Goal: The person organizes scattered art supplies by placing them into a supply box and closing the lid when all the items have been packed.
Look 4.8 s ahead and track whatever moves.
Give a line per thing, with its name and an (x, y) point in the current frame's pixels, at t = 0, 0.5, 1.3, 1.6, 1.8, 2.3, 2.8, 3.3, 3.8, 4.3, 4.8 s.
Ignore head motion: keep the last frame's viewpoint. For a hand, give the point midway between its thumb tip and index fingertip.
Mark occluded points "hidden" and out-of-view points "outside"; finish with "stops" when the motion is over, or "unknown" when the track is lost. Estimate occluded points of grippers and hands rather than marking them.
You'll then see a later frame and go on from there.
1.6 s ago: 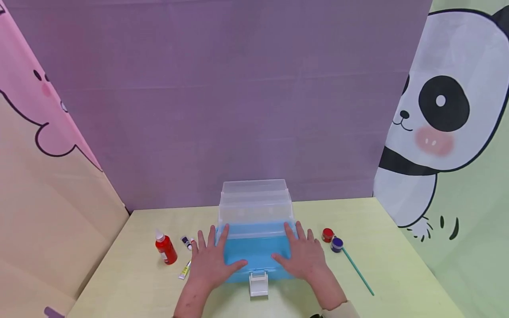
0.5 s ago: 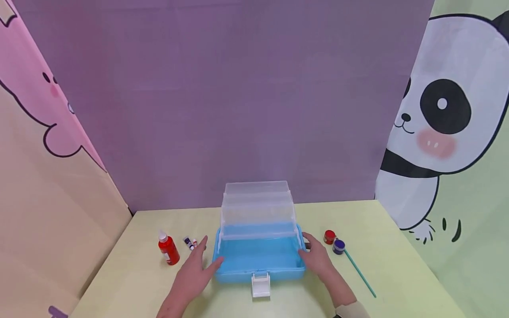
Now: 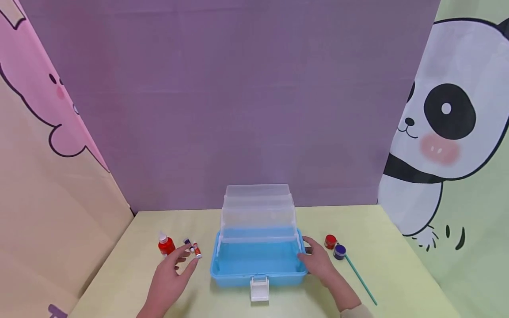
red paint bottle with nozzle: (166, 247) (166, 247) (168, 250) (169, 251) (168, 250) (180, 249) (199, 244) (219, 242) (239, 237) (254, 244) (257, 249)
left hand: (190, 247) (158, 243) (163, 243) (164, 247) (165, 247) (176, 245) (195, 246) (209, 244) (228, 240) (241, 244) (244, 249)

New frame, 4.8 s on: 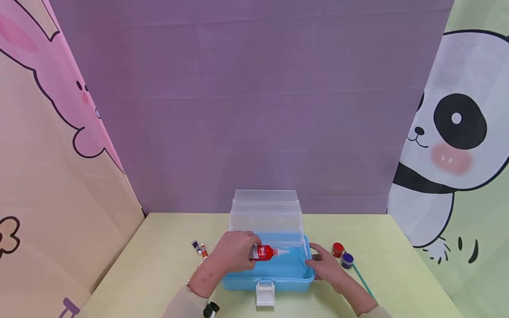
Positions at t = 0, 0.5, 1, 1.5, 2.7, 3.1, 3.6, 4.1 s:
red paint bottle with nozzle: (263, 253) (264, 262) (265, 272) stops
yellow paint tube: (195, 273) (195, 273) (195, 273) (195, 273) (198, 269) (198, 268) (198, 270) (197, 260)
left hand: (250, 252) (252, 253) (239, 248) (213, 251) (191, 272) (191, 274) (188, 272) (191, 262)

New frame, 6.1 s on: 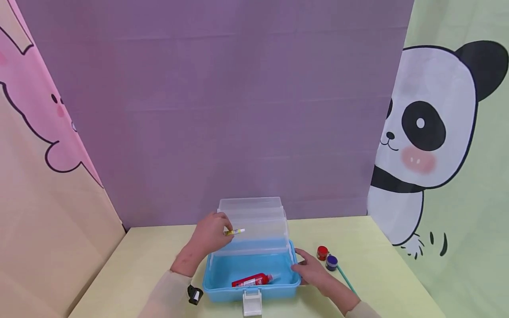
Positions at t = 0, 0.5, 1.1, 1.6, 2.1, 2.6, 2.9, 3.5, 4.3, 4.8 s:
yellow paint tube: (234, 232) (241, 233) (246, 249) stops
purple paint tube: (182, 258) (182, 258) (182, 258) (182, 258) (182, 258) (182, 258) (182, 258) (182, 259) (178, 266) (174, 269)
left hand: (226, 234) (234, 233) (231, 230) (212, 235) (187, 241) (177, 249) (174, 251) (175, 256) (171, 266) (165, 272)

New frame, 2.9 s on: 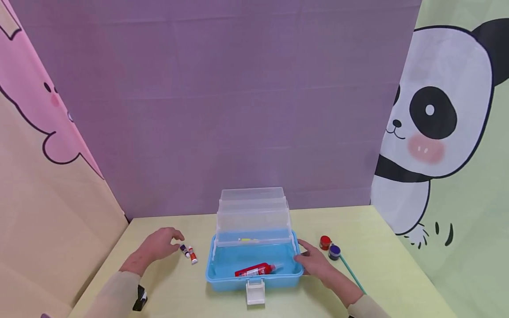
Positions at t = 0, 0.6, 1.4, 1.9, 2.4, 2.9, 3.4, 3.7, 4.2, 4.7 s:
purple paint tube: (185, 251) (185, 251) (181, 257) (176, 260) (180, 253) (199, 239) (210, 233) (215, 230) (230, 227) (242, 228)
left hand: (177, 242) (177, 247) (174, 257) (168, 262) (173, 254) (191, 240) (203, 234) (208, 232) (223, 229) (235, 230)

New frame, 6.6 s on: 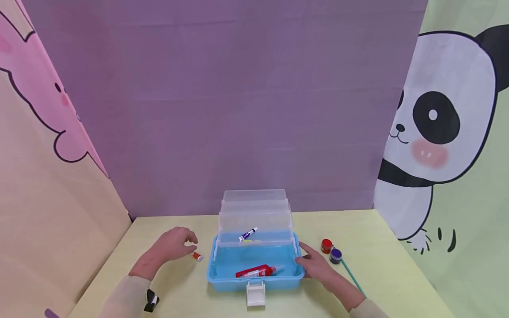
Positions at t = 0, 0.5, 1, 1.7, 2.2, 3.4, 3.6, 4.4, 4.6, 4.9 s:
orange paint tube: (196, 256) (196, 256) (196, 256) (195, 255) (196, 253) (202, 237) (207, 234) (222, 228) (226, 227) (231, 225)
left hand: (192, 243) (185, 247) (187, 247) (185, 255) (186, 255) (193, 237) (197, 234) (211, 229) (215, 228) (219, 227)

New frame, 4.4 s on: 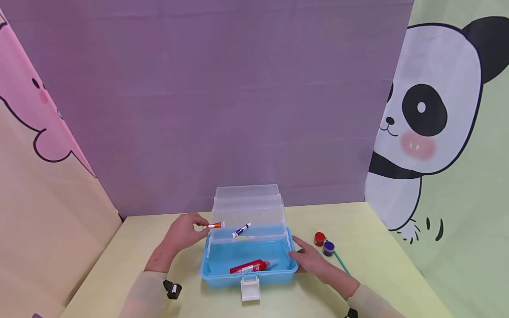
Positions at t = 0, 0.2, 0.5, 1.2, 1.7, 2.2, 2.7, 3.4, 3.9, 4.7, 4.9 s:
orange paint tube: (216, 225) (220, 224) (224, 222) (227, 231) stops
left hand: (204, 227) (208, 225) (212, 224) (213, 225) (206, 230) (206, 238) (206, 241) stops
right hand: (281, 242) (281, 243) (282, 243) (282, 243) (281, 244) (282, 243) (282, 244) (282, 243) (301, 225) (312, 235) (312, 237)

